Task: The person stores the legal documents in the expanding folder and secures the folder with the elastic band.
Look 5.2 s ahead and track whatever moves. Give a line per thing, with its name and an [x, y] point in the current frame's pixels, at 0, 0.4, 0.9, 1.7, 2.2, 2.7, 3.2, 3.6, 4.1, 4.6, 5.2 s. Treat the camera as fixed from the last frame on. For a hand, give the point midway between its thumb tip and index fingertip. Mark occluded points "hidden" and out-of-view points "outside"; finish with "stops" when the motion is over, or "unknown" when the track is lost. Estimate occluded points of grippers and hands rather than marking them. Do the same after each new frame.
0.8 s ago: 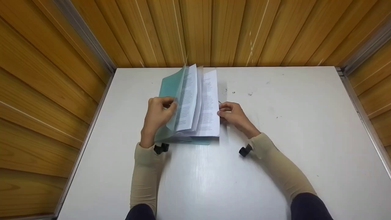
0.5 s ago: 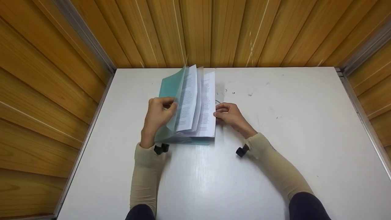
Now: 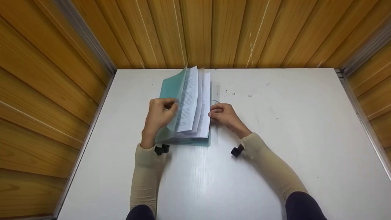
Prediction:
thin elastic loop: [218, 102] [218, 102] [218, 102] [218, 102] [218, 102] [218, 102] [218, 102] [218, 102] [218, 102] [218, 102] [223, 109]
left hand: [180, 103] [180, 103] [180, 103] [181, 103] [189, 108] [197, 115] [201, 121] [204, 116] [201, 111] [201, 114] [200, 117]
right hand: [212, 115] [210, 115] [208, 115] [206, 115] [212, 116] [223, 116] [230, 116] [233, 116] [233, 114] [232, 111] [229, 109]

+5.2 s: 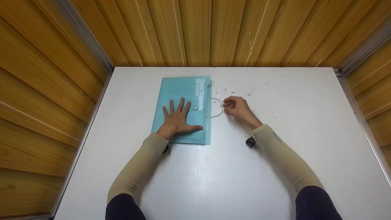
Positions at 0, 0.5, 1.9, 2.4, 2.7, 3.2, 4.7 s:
thin elastic loop: [224, 107] [222, 106] [204, 104] [200, 105] stops
right hand: [228, 108] [226, 109] [206, 105] [202, 108] [200, 109] stops

